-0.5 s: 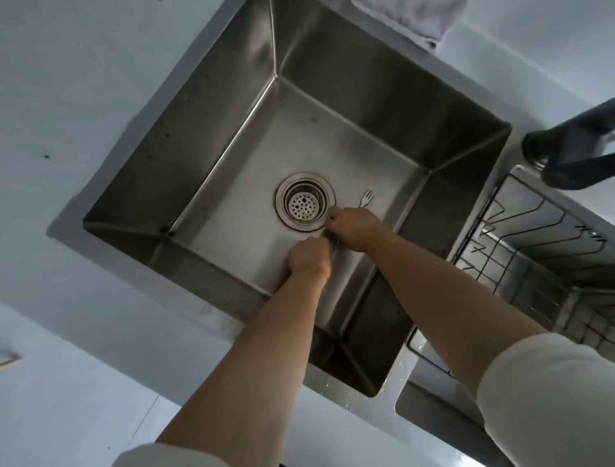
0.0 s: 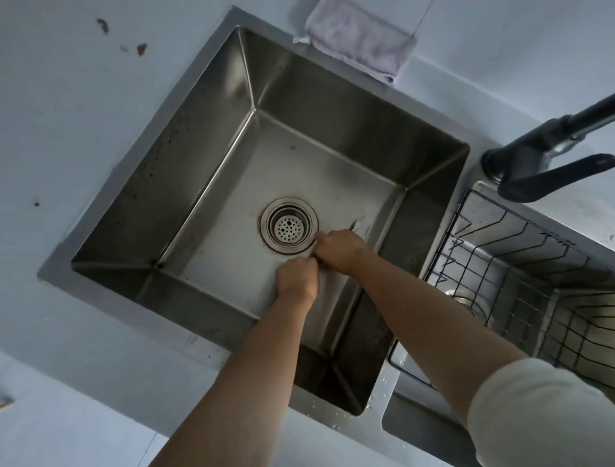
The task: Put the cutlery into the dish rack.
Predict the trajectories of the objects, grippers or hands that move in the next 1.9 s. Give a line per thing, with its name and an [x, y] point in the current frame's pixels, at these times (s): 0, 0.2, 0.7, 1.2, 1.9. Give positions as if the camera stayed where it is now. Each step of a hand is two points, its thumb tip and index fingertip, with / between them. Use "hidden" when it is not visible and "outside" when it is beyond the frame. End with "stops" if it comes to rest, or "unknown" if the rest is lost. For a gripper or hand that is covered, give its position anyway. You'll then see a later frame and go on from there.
twisted metal bar spoon with fork end: [318, 260] [311, 247] [431, 192] [572, 327] [496, 335]
left hand: [305, 267]/[306, 267] [292, 251]/[294, 248] [395, 176]/[403, 179] [549, 302]/[543, 304] [490, 314]/[479, 309]
right hand: [318, 246]/[320, 241] [327, 228]/[320, 225] [481, 197]/[464, 183] outside/[594, 317] [534, 356]/[515, 332]

